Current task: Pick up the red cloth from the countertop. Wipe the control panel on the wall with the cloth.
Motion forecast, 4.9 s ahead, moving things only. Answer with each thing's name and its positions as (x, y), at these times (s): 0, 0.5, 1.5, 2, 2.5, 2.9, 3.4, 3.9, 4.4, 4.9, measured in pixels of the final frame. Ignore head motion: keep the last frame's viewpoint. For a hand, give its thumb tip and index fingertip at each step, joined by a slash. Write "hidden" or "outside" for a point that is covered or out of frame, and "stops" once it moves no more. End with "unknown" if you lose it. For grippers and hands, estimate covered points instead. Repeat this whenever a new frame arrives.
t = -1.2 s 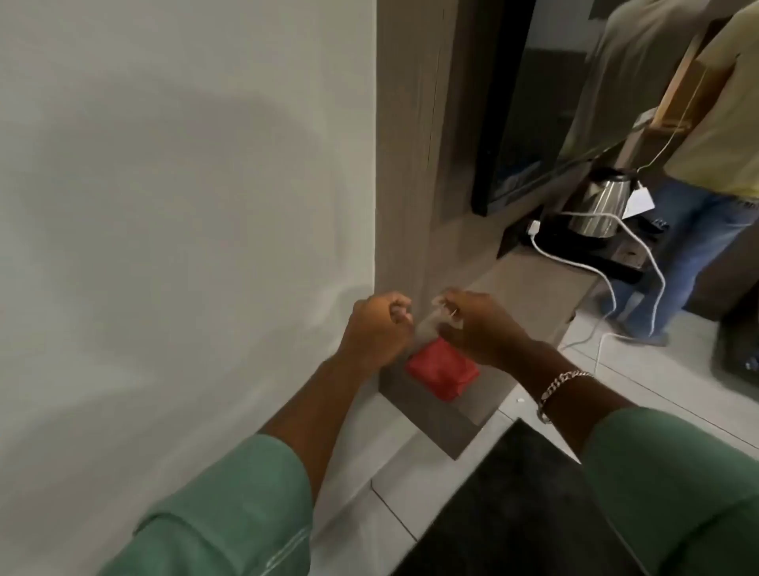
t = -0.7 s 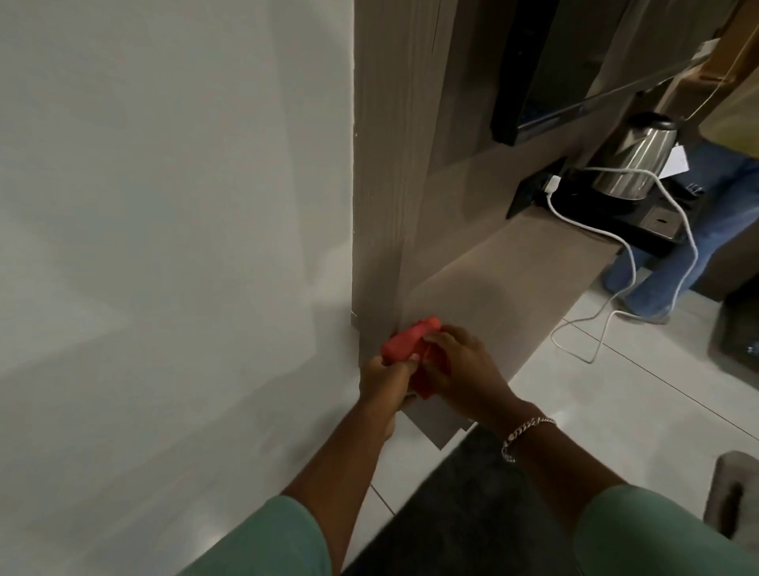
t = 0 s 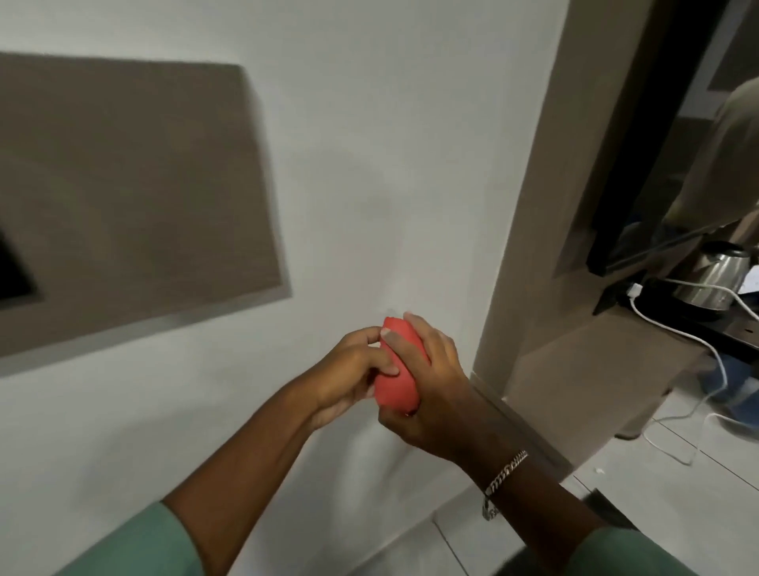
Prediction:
red folded cloth: (400, 365) outside outside outside outside outside outside outside outside outside
left hand: (398, 370)/(416, 343) outside outside outside outside outside outside outside outside outside
right hand: (381, 407)/(383, 334) outside outside outside outside outside outside outside outside outside

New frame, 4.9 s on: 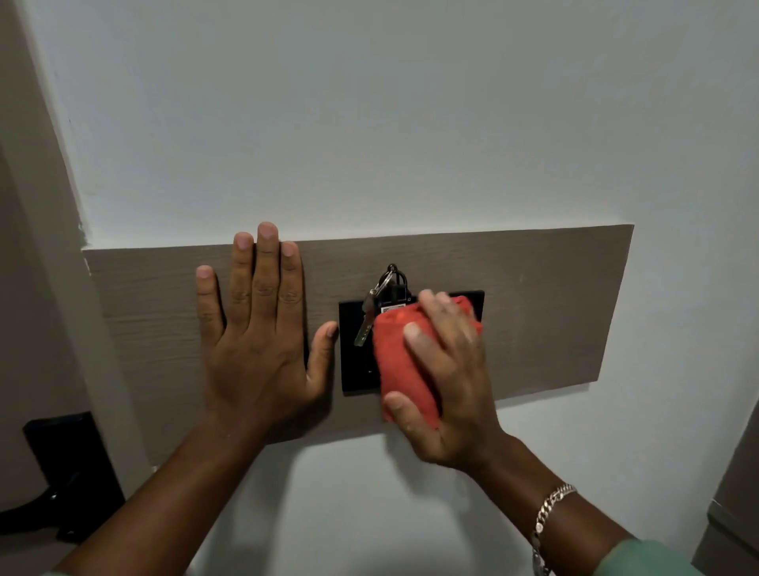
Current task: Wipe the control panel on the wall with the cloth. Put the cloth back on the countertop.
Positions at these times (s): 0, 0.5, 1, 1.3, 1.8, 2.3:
red folded cloth: (415, 354) (450, 347) (505, 444) (684, 492) outside outside
left hand: (324, 312)/(277, 239) (322, 315)/(275, 242) (522, 438)/(517, 426) (679, 480)/(655, 460) outside outside
right hand: (388, 387)/(402, 327) (446, 355)/(453, 299) (503, 483)/(511, 386) (718, 501)/(713, 450) outside outside

